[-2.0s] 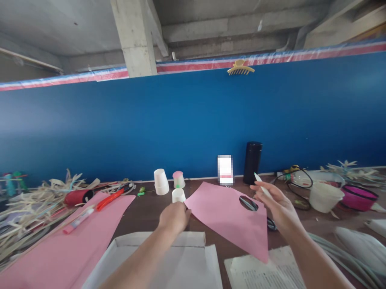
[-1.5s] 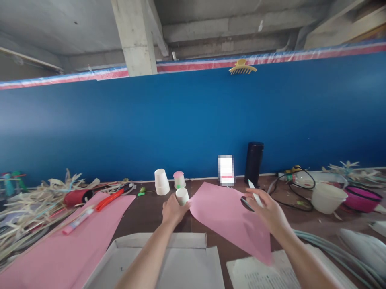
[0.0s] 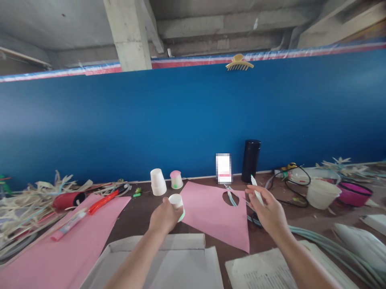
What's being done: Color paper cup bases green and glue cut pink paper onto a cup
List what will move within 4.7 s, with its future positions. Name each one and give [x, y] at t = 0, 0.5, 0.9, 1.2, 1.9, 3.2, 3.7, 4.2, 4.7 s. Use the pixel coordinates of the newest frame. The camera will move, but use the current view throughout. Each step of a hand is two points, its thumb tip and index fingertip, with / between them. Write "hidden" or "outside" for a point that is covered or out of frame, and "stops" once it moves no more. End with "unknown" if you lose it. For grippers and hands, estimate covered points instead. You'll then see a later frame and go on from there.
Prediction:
white paper cup with green patch: [177, 206] [204, 202] [184, 207] [171, 211] [190, 203] [223, 202] [229, 211] stops
white marker with green end: [257, 190] [252, 192] [251, 192] [252, 192] [243, 198] [252, 190] [254, 187] [267, 186] [265, 187]
left hand: [181, 206]/[172, 206] [208, 208]/[200, 199] [186, 207]/[178, 207] [175, 208]/[166, 211] [191, 202]/[187, 198] [225, 206]/[219, 195] [232, 216]/[226, 201] [233, 219]/[227, 205] [235, 221]/[226, 208]
right hand: [251, 194]/[248, 187] [247, 195]/[244, 188] [247, 196]/[242, 188] [248, 199]/[242, 190] [244, 203]/[243, 188] [251, 193]/[246, 192] [256, 189]/[253, 184] [265, 187]/[262, 181] [264, 186]/[262, 181]

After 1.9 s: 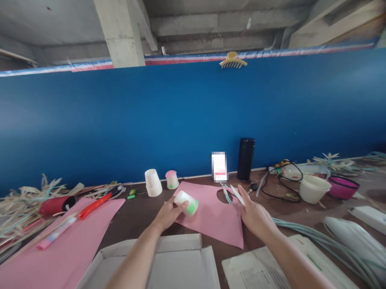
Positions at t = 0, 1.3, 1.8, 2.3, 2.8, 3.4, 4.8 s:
white paper cup with green patch: [186, 203] [219, 201] [225, 209] [226, 211] stops
white marker with green end: [238, 196] [247, 187] [249, 184] [261, 183] [259, 184] [257, 184] [253, 226]
left hand: [187, 202]/[183, 198] [221, 205]/[215, 193] [228, 214]/[222, 199] [229, 217]/[223, 204] [231, 219]/[222, 206] stops
right hand: [239, 201]/[239, 186] [246, 191]/[242, 190] [251, 187]/[248, 182] [260, 184]/[257, 178] [259, 183]/[256, 179] [256, 184]/[255, 179] [250, 230]/[245, 230]

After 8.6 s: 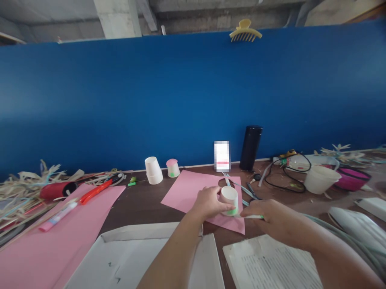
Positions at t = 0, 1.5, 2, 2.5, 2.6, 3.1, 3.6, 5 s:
white paper cup with green patch: [229, 201] [206, 177] [204, 181] [208, 189] [208, 190] [208, 189] hidden [145, 192]
white marker with green end: [252, 216] [260, 193] [249, 197] [251, 202] [251, 202] [250, 203] [252, 185] [276, 188]
left hand: [236, 208]/[225, 196] [211, 180]/[203, 173] [208, 183]/[200, 179] [213, 191]/[206, 187] stops
right hand: [260, 219]/[241, 215] [257, 194]/[251, 193] [247, 198]/[243, 199] [249, 201]/[247, 206] [250, 203]/[247, 207] [251, 204]/[247, 207] [250, 186]/[248, 184] [267, 191]/[269, 183]

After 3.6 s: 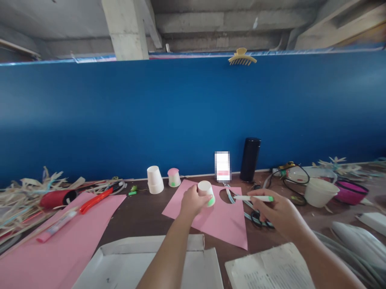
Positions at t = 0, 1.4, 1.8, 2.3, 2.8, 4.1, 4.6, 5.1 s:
pink paper sheet with round cutout: [213, 212] [213, 212] [213, 212] [215, 213] [215, 212] [205, 208] [196, 204] [194, 202]
white marker with green end: [253, 198] [275, 200] [275, 203] stops
black-handled scissors: [256, 216] [256, 216] [259, 214] [261, 212] [262, 204] [246, 202] [258, 226] [237, 224]
right hand: [251, 198]/[249, 196] [268, 203]/[270, 195] [259, 213]/[262, 210] [261, 216]/[263, 217] [256, 207]/[254, 202] [234, 202]/[236, 198] [250, 233]/[244, 228] [227, 227]/[225, 224]

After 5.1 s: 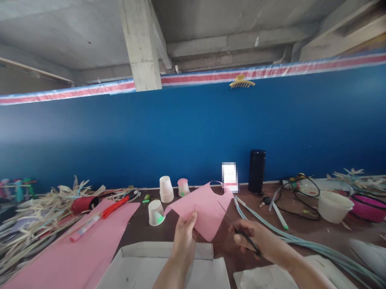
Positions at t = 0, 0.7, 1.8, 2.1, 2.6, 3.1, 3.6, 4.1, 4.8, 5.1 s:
black-handled scissors: [240, 230] [237, 227] [231, 225] stops
right hand: [233, 235]/[232, 234] [229, 225]/[229, 228] [225, 226]/[225, 230] [225, 227]/[226, 232] [225, 228]/[226, 232] [225, 228]/[225, 231] [224, 228]/[224, 231] [225, 230]/[225, 233] stops

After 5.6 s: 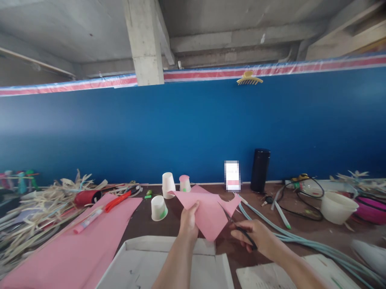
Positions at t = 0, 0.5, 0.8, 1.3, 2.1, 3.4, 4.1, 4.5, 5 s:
black-handled scissors: [236, 226] [236, 225] [236, 225] [238, 228] [240, 230] [243, 234] [244, 236] [244, 236] [243, 232]
left hand: [199, 200]/[196, 198] [199, 201]/[196, 197] [200, 200]/[197, 197] [203, 201]/[200, 198] [202, 202]/[201, 198] [207, 205]/[206, 204] [207, 207]/[207, 205] [207, 208]/[208, 205] [205, 203]/[207, 201]
right hand: [232, 230]/[231, 233] [233, 231]/[230, 231] [233, 231]/[233, 235] [233, 231]/[237, 239] [233, 233]/[242, 243] [237, 240]/[246, 248] [238, 241]/[247, 250] [239, 242]/[249, 251] [237, 238]/[244, 248]

